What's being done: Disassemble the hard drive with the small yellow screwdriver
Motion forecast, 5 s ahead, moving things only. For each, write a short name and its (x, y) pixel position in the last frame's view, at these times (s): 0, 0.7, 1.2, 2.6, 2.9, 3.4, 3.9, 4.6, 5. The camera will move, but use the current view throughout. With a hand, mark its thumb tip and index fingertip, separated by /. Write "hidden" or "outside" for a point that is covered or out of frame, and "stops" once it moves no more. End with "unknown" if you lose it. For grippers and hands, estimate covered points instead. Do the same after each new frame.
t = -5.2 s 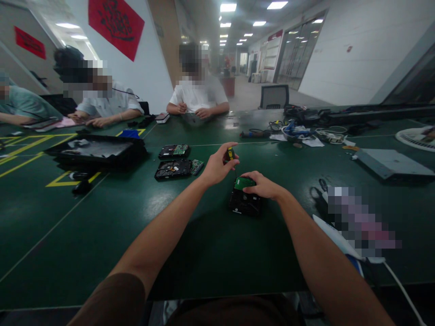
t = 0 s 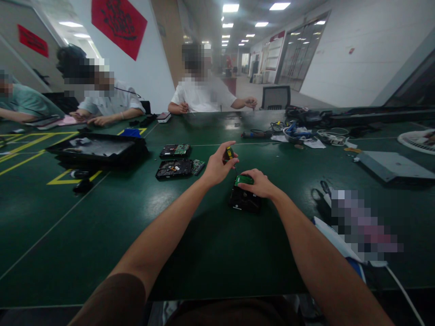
left hand: (237, 160)/(235, 142) (237, 161)/(236, 142) (237, 161)/(236, 143) (242, 144)/(242, 148) (241, 144)/(241, 147) (239, 145)/(243, 147) (242, 145)/(242, 148) (240, 145)/(240, 148) (238, 145)/(241, 145)

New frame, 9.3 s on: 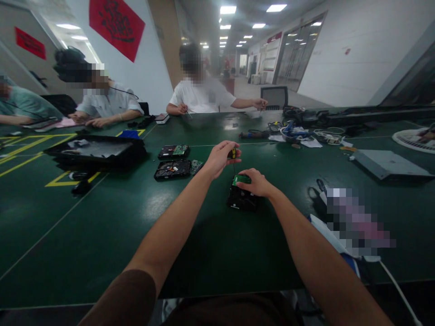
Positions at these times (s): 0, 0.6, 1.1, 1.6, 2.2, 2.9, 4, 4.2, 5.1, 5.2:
left hand: (236, 142)/(238, 147) (237, 143)/(239, 147) (235, 142)/(237, 147) (234, 140)/(236, 145) (244, 148)/(238, 152) (237, 143)/(238, 150) (236, 146)/(241, 150) (235, 146)/(240, 150) (240, 143)/(240, 147) (240, 143)/(241, 147)

